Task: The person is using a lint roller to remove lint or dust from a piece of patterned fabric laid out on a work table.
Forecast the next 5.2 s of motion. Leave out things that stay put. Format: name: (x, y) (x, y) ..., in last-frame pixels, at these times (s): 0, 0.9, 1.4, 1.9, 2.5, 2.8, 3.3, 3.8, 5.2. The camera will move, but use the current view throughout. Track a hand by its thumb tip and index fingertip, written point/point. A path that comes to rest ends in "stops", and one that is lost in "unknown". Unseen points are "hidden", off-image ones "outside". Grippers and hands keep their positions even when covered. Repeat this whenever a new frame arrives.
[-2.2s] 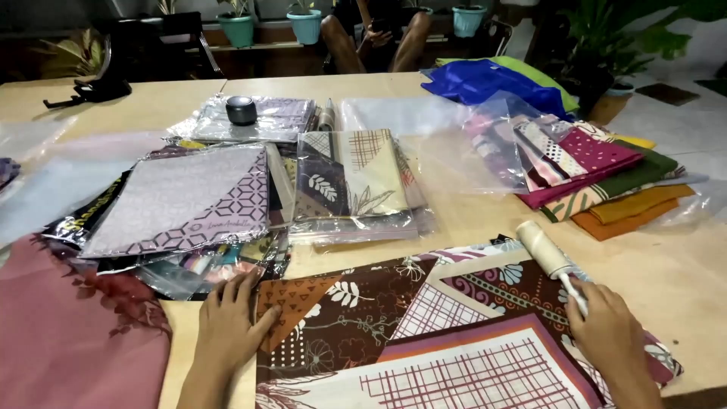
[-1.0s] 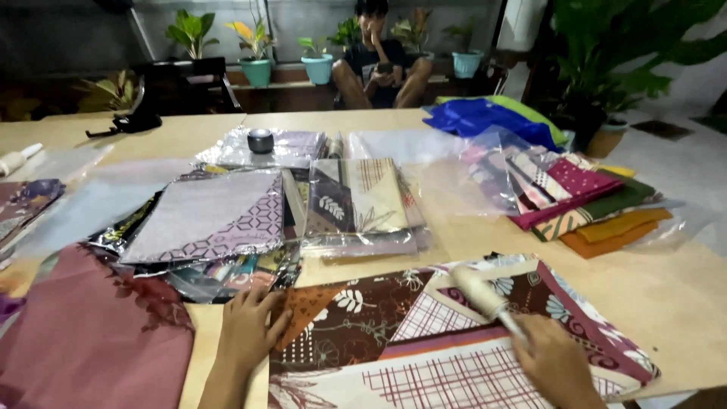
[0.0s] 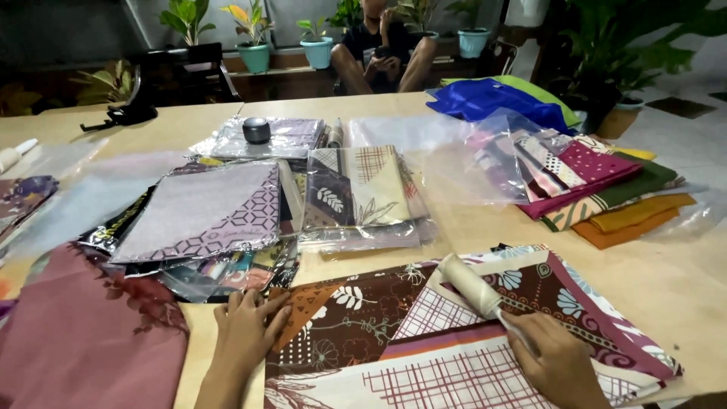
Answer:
cream lint roller with white handle: (478, 293) (517, 280) (532, 281) (477, 293) (517, 294) (547, 299) (487, 355) (593, 340) (414, 324)
left hand: (288, 309)/(286, 294) (250, 294)/(240, 265) (287, 314)/(286, 310) (288, 309)/(269, 326) (287, 313)/(263, 332) (288, 316)/(268, 331) (285, 316)/(264, 332) (286, 315)/(263, 330) (272, 309)/(254, 294)
right hand: (510, 338)/(506, 313) (528, 327)/(531, 303) (542, 321)/(544, 304) (506, 336)/(501, 314) (540, 341)/(540, 318) (569, 338)/(565, 323) outside/(518, 391) (619, 408)/(622, 381) (419, 385)/(425, 360)

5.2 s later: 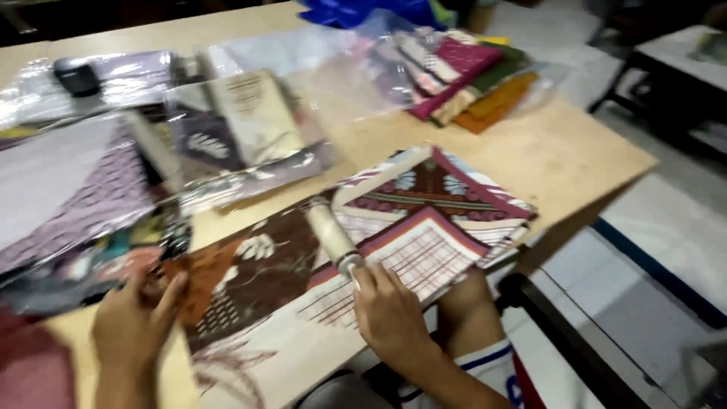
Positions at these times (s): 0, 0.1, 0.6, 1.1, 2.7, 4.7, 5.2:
cream lint roller with white handle: (337, 244) (338, 248) (282, 294) (250, 335) (412, 288) hidden (374, 168)
left hand: (182, 279)/(155, 272) (194, 283)/(164, 306) (190, 282)/(165, 313) (181, 280)/(164, 305) (185, 286)/(166, 310) (187, 282)/(167, 295) (183, 278)/(166, 295)
right hand: (355, 295)/(355, 272) (363, 307)/(354, 277) (313, 338)/(310, 322) (310, 359)/(315, 360) (446, 267)/(431, 267) unknown

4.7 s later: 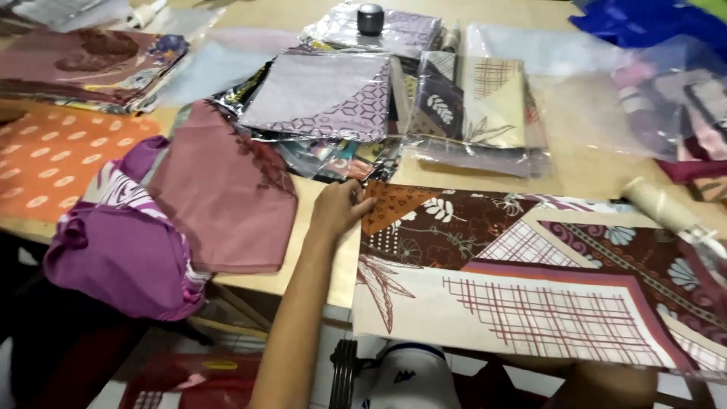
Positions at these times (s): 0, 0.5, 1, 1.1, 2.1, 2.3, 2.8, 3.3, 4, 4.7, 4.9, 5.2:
cream lint roller with white handle: hidden (588, 204) (504, 194) (475, 204) (427, 211) (430, 230) (650, 239) (489, 264) (602, 274) (556, 316) (516, 306) (624, 319)
left hand: (379, 207)/(360, 208) (380, 202)/(365, 207) (386, 203)/(367, 205) (385, 199)/(369, 202) (379, 190)/(358, 175) (383, 208)/(373, 176) (377, 206)/(377, 198) (379, 230)/(378, 209) (382, 241)/(379, 210) (410, 255)/(412, 199) (496, 342)/(504, 242) (428, 295)/(420, 237)

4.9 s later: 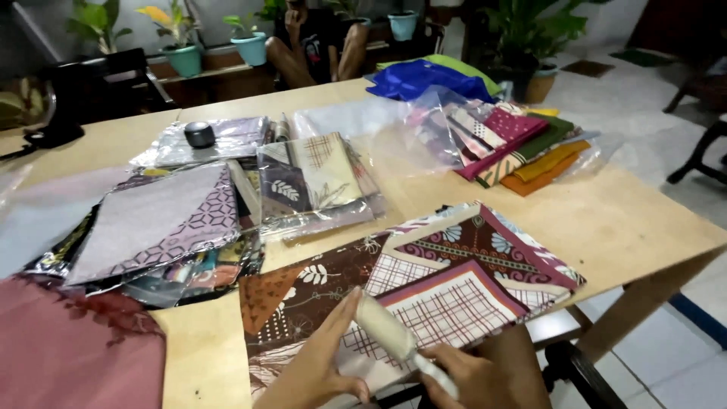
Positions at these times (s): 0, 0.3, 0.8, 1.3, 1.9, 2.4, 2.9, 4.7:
cream lint roller with white handle: (393, 335) (471, 300) (447, 317) (490, 272) (426, 314) (359, 359) (424, 308) (519, 240)
left hand: (368, 383)/(352, 288) (315, 368)/(295, 315) (312, 367)/(292, 317) (285, 332)/(282, 302) (277, 322)/(278, 299) (283, 294)/(269, 297) (286, 288)/(271, 298) (268, 287)/(261, 294)
right hand: (429, 380)/(423, 358) (494, 338)/(498, 319) (481, 356)/(478, 338) (509, 301)/(512, 292) (358, 377)/(350, 363) (402, 341)/(385, 335) (469, 316)/(449, 301) (542, 274)/(546, 261)

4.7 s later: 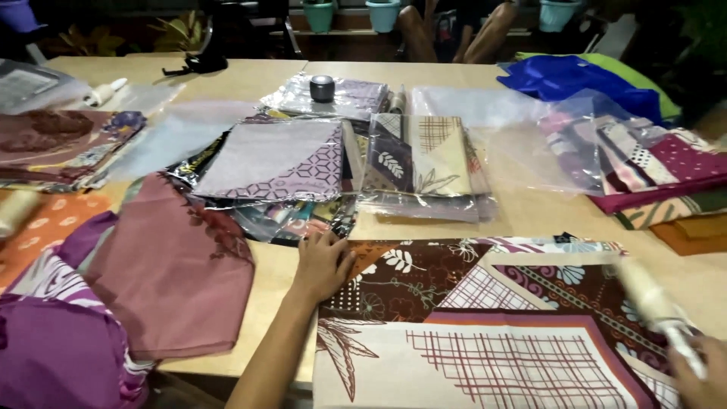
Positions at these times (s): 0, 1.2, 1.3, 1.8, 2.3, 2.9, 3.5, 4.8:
cream lint roller with white handle: (653, 301) (469, 283) (480, 284) (598, 297) (346, 278) (414, 273) (591, 293) (686, 350)
left hand: (356, 253)/(347, 257) (350, 249)/(331, 262) (350, 248)/(331, 264) (350, 245)/(330, 264) (309, 226)/(311, 242) (340, 248)/(324, 262) (344, 248)/(321, 269) (336, 233)/(323, 244)
right hand: (673, 352)/(686, 339) (488, 326)/(494, 324) (499, 321)/(504, 315) (595, 335)/(602, 341) (361, 323)/(369, 308) (430, 308)/(427, 311) (609, 339)/(615, 337) outside/(710, 408)

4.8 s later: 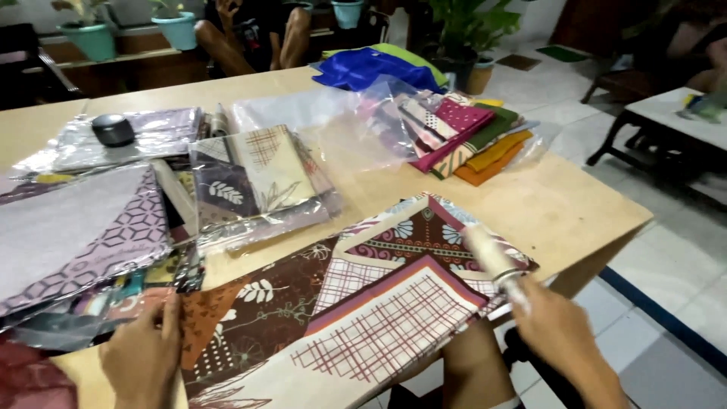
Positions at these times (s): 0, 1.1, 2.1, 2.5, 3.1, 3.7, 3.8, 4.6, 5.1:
cream lint roller with white handle: (494, 259) (386, 316) (271, 405) (246, 284) (264, 273) (258, 261) (265, 299) (342, 281) (440, 232)
left hand: (178, 295)/(170, 312) (209, 313)/(168, 349) (190, 302)/(172, 340) (167, 303)/(168, 334) (195, 320)/(178, 343) (203, 321)/(181, 343) (198, 313)/(178, 342) (197, 316)/(176, 347) (197, 316)/(173, 347)
right hand: (516, 303)/(519, 292) (417, 362)/(422, 346) (321, 377)/(296, 370) (289, 286)/(280, 277) (307, 269)/(296, 261) (304, 274)/(306, 262) (313, 326)/(311, 308) (380, 308)/(380, 306) (453, 262)/(464, 263)

